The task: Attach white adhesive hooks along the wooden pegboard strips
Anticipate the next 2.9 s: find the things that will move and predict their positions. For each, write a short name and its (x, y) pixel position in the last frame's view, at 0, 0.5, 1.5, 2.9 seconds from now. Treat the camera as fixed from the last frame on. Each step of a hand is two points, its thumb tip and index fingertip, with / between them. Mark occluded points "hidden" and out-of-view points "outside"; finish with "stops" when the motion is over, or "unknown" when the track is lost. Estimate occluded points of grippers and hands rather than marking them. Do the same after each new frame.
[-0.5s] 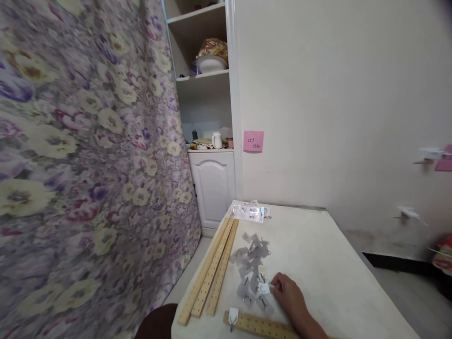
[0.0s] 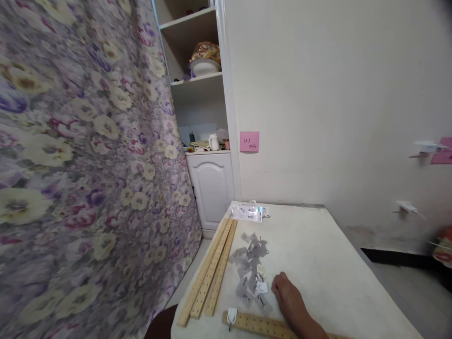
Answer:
white adhesive hook: hidden (272, 284) (262, 305) (255, 327)
right hand: (277, 286)/(275, 291) (274, 283)/(277, 291) (265, 290)/(268, 295) (258, 320)/(254, 318)

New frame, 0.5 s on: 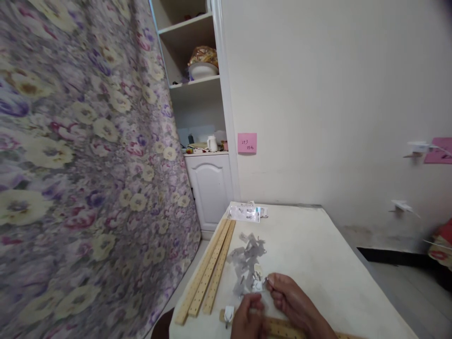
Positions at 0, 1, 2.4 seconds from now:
white adhesive hook: (267, 282) (257, 302) (251, 324)
left hand: (262, 307)/(261, 300) (254, 296)/(253, 297) (243, 325)/(248, 338)
right hand: (269, 280)/(272, 289) (261, 288)/(263, 293) (254, 317)/(250, 315)

